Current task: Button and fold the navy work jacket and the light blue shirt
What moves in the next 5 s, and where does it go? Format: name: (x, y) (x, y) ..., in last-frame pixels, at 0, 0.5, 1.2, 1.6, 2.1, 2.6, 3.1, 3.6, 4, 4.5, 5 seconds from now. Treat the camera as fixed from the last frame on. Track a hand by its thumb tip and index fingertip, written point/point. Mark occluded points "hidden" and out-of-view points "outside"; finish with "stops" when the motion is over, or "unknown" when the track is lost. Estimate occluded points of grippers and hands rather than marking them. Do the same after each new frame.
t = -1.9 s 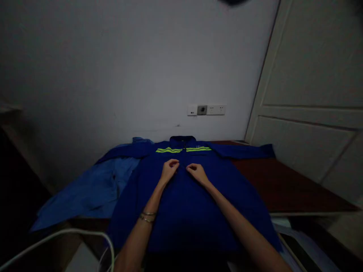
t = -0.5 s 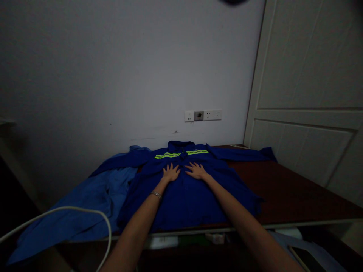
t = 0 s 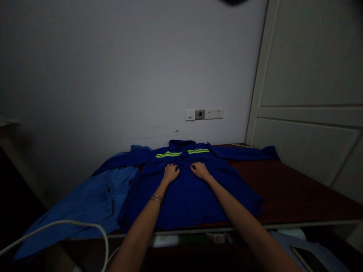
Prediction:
left hand: (179, 169)/(178, 166) (187, 177)/(181, 184) (184, 178)/(182, 181) (183, 176)/(182, 179) (184, 175)/(182, 180) (189, 172)/(187, 171) (186, 173)/(185, 173) (188, 175)/(187, 175) (187, 178)/(186, 178) (186, 177)/(185, 178) (184, 175)/(185, 175)
right hand: (190, 167)/(190, 166) (192, 165)/(190, 164) (187, 179)/(187, 179) (185, 187)/(185, 184) (185, 181)/(186, 180) (188, 172)/(189, 171) stops

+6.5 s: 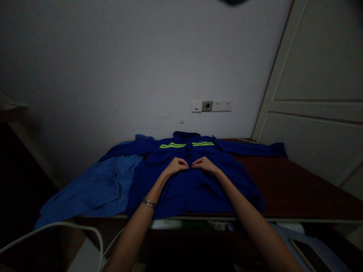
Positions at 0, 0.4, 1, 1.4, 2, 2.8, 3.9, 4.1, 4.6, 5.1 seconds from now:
left hand: (188, 168)/(189, 168) (188, 168)/(189, 168) (188, 167)/(189, 168) (189, 167)/(190, 168) (186, 161)/(185, 163) (190, 163)/(186, 162) (189, 162)/(187, 164) (191, 164)/(188, 165) stops
right hand: (192, 167)/(192, 166) (192, 166)/(191, 166) (191, 165)/(190, 165) (191, 164)/(190, 164) (197, 157)/(196, 158) (191, 160)/(191, 158) (191, 161)/(192, 162) stops

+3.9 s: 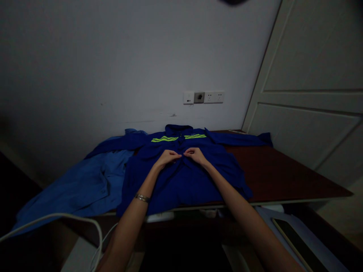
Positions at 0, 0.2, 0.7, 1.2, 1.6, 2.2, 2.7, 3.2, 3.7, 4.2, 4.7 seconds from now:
left hand: (182, 155)/(179, 158) (183, 158)/(181, 158) (183, 158)/(181, 160) (182, 159)/(181, 160) (182, 159)/(179, 161) (178, 155)/(179, 155) (180, 155)/(180, 156) (180, 156)/(181, 157) (180, 156)/(180, 156) (174, 145)/(175, 149) (163, 136)/(162, 137)
right hand: (184, 154)/(185, 155) (184, 156)/(184, 155) (183, 157)/(184, 158) (183, 156)/(183, 157) (183, 155)/(182, 156) (183, 154)/(181, 155) (182, 155)/(181, 154) (183, 155)/(182, 154) (185, 152)/(185, 151) (188, 142)/(187, 146) (194, 134)/(192, 135)

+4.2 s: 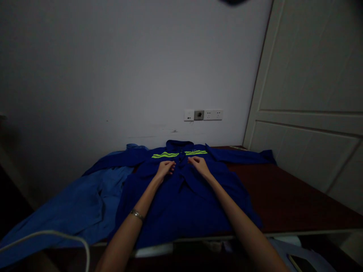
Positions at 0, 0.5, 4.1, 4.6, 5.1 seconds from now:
navy work jacket with reflective stripes: (182, 184) (180, 185) (106, 127) (136, 181) (147, 201)
left hand: (175, 161)/(176, 164) (164, 151)/(164, 152) unknown
right hand: (189, 158)/(188, 162) (196, 149)/(194, 150) (169, 113)/(165, 98) unknown

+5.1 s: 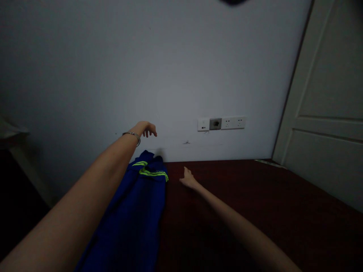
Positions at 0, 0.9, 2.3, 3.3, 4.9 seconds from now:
navy work jacket with reflective stripes: (136, 208) (136, 208) (136, 208) (136, 208) (123, 192)
left hand: (157, 137)/(155, 135) (194, 184)/(192, 179) (199, 188)/(196, 183) (142, 150)/(141, 152) (123, 128)/(123, 128)

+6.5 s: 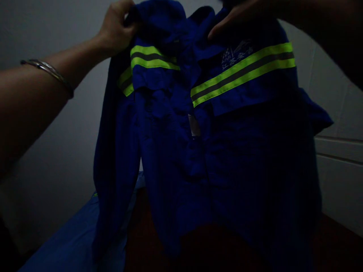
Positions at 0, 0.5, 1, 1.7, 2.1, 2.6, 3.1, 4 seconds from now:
navy work jacket with reflective stripes: (201, 147) (202, 144) (194, 147) (225, 162) (226, 147) (214, 142) (207, 138) (201, 147)
left hand: (141, 24)/(140, 17) outside/(147, 5) (148, 35)/(148, 38) (148, 12)/(141, 34) (145, 1)/(143, 36) unknown

